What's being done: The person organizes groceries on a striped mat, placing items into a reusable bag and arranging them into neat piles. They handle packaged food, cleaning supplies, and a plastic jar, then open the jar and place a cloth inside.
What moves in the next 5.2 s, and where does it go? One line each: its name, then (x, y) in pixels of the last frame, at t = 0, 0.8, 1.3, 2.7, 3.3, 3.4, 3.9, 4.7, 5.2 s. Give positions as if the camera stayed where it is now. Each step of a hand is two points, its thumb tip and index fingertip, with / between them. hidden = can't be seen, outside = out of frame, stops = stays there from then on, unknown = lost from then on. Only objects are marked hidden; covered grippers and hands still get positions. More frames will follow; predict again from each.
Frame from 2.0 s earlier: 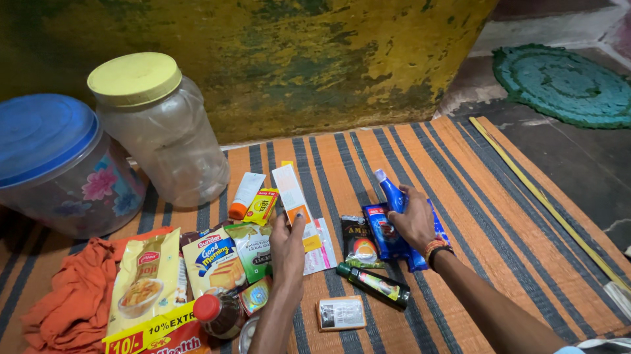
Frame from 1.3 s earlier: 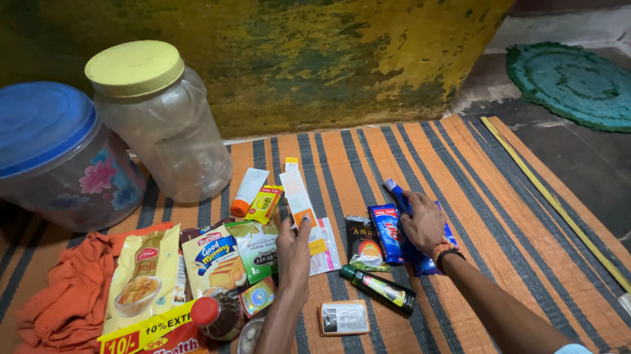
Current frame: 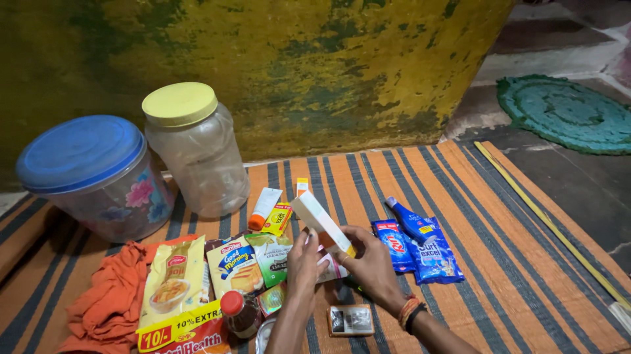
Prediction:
long white toothpaste box: (322, 224) (327, 239) (376, 224) (387, 219) stops
dark green bottle: (382, 285) (382, 285) (382, 285) (389, 279) (392, 279) stops
white and orange tube: (264, 207) (264, 207) (264, 207) (264, 207) (264, 207) (264, 207) (265, 198) (259, 185) (244, 195)
small white and orange carton: (303, 188) (303, 188) (303, 188) (303, 188) (303, 188) (303, 188) (303, 188) (306, 200) (309, 202)
left hand: (312, 232)/(308, 231) (313, 250)/(310, 241) (315, 251)/(311, 244) (336, 270)/(331, 258) (312, 254)/(303, 237) (294, 234)/(284, 218) (267, 216)/(256, 191) (243, 186)/(258, 191) (225, 200)/(246, 201)
right hand: (336, 253)/(337, 232) (336, 262)/(343, 243) (377, 241)/(384, 228) (394, 296)/(393, 266) (340, 247)/(343, 231) (317, 238)/(319, 220) (290, 217)/(290, 202) (274, 217)/(293, 193) (265, 224)/(286, 205)

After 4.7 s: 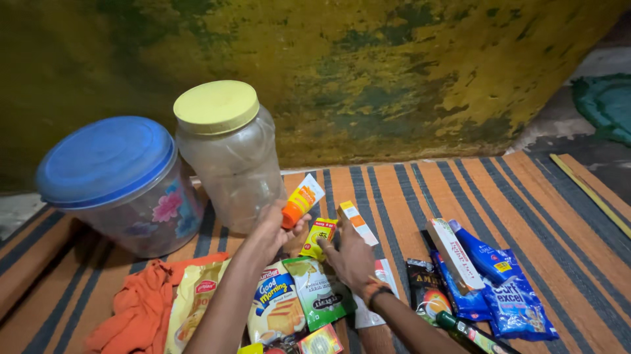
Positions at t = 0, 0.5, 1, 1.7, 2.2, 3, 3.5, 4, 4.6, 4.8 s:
white and orange tube: (302, 201) (286, 214) (279, 217) (352, 249) (377, 279) (424, 268) (437, 246) (438, 254) (437, 261) (437, 261)
yellow sachet: (319, 238) (312, 231) (312, 223) (367, 282) (370, 315) (372, 306) (384, 307) (384, 304) (383, 293) (405, 258)
left hand: (284, 202)/(299, 207) (266, 220)/(289, 220) (287, 224)/(298, 220) (355, 250)/(362, 247) (379, 285)/(387, 282) (381, 298)/(379, 278) (381, 313)/(338, 264) (380, 310)/(366, 278) (374, 305)/(350, 269) (370, 303)/(356, 271)
right hand: (319, 241)/(340, 212) (305, 244)/(329, 224) (311, 231)/(320, 213) (380, 266)/(358, 261) (402, 279)/(386, 270) (427, 282)/(440, 263) (432, 259)/(439, 251) (430, 273)/(435, 265) (398, 301)/(391, 294) (412, 265)/(408, 263)

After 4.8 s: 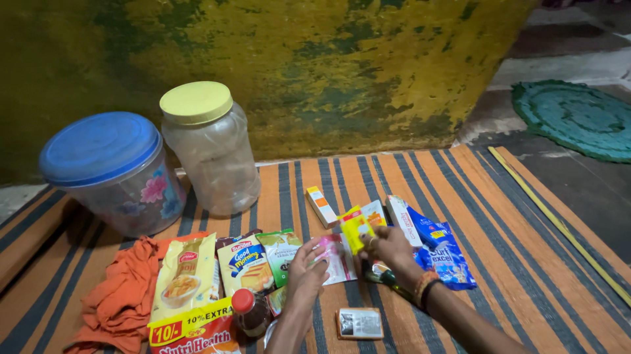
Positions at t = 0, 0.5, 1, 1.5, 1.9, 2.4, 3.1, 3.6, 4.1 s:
yellow sachet: (357, 231) (354, 212) (351, 217) stops
small white and orange carton: (321, 206) (321, 206) (319, 204) (367, 200) (369, 206) stops
left hand: (324, 266)/(315, 243) (325, 266)/(315, 245) (327, 285)/(312, 247) (329, 285)/(310, 250) (328, 287)/(309, 251) (321, 286)/(312, 253) (306, 276)/(310, 241) (324, 257)/(300, 239) (332, 260)/(301, 239)
right hand: (362, 236)/(361, 237) (362, 222)/(367, 210) (316, 231)/(314, 213) (365, 218)/(359, 202) (363, 228)/(361, 206) (330, 281)/(341, 244) (354, 261)/(351, 253) (360, 255)/(352, 257) (368, 259)/(352, 252)

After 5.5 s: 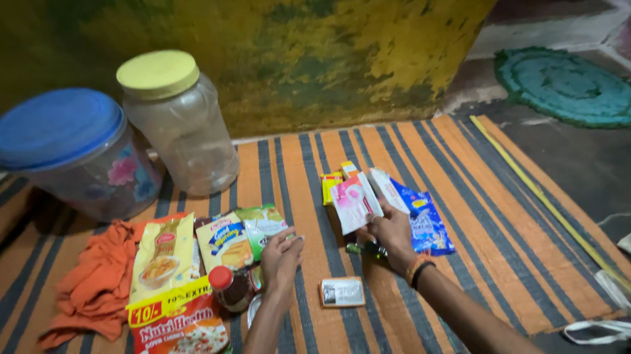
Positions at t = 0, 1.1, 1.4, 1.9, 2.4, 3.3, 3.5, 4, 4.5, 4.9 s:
pink and white sachet: (356, 203) (347, 215) stops
orange soap bar with white label: (342, 292) (342, 292) (352, 288) (355, 276) (361, 272) (368, 278) stops
small colourful box with round emblem: (258, 277) (258, 277) (258, 277) (258, 277) (258, 277) (258, 277) (265, 275) (293, 262) (315, 254) (328, 261)
left hand: (300, 241)/(293, 231) (339, 308)/(339, 276) (348, 305)/(340, 278) (347, 294)/(339, 257) (336, 289)/(334, 260) (276, 306)/(286, 285) (274, 302)/(280, 286) (287, 291)/(279, 250) (308, 266)/(278, 228) (323, 269)/(301, 239)
right hand: (369, 216)/(366, 205) (357, 274)/(353, 257) (363, 300)/(348, 271) (359, 295)/(360, 259) (362, 293)/(369, 259) (290, 282)/(281, 252) (281, 285)/(273, 257) (305, 273)/(300, 247) (334, 266)/(322, 238) (341, 275)/(334, 234)

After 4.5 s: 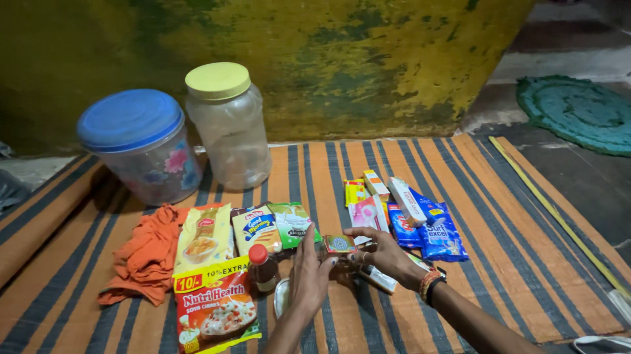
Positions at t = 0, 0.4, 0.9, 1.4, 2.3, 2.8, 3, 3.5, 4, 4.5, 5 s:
small colourful box with round emblem: (339, 245) (349, 254) (375, 250) (399, 232) (386, 242) (389, 243) (392, 248) stops
left hand: (332, 257)/(308, 219) (344, 263)/(325, 233) (350, 253)/(334, 232) (353, 256)/(345, 240) (366, 270)/(367, 258) (371, 274)/(370, 257) (365, 273)/(364, 257) (363, 264)/(365, 244) (296, 215)/(301, 201) (255, 236)/(258, 236) (244, 230)/(252, 243)
right hand: (355, 259)/(345, 234) (361, 268)/(356, 231) (380, 250)/(377, 236) (405, 227)/(408, 215) (377, 244)/(383, 230) (386, 241)/(385, 231) (396, 233)/(396, 221) (386, 245)/(385, 226) (344, 237)/(343, 214) (299, 256)/(295, 228) (293, 248)/(291, 228)

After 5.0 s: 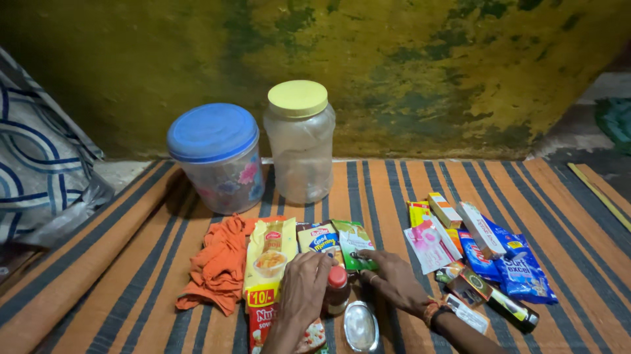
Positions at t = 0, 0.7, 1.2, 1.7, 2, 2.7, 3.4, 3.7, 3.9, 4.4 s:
clear plastic jar with yellow lid: (300, 144) (300, 144) (300, 144) (300, 144) (300, 144) (316, 148) (334, 156) (335, 160) (340, 164) (340, 167)
left hand: (327, 255)/(330, 267) (301, 218)/(301, 218) (287, 204)/(284, 200) (302, 183)/(297, 168) (292, 178)/(282, 160) (307, 167)/(266, 125) (362, 185)/(329, 114) (370, 186)/(338, 117) (373, 192)/(345, 120) (384, 195)/(355, 124)
right hand: (366, 274)/(362, 252) (366, 220)/(362, 203) (351, 172)/(349, 152) (341, 151)/(349, 119) (318, 131)/(335, 89) (337, 129)/(344, 123) (358, 152)/(381, 113) (348, 159)/(383, 111) (351, 164)/(386, 110) (363, 171)/(388, 116)

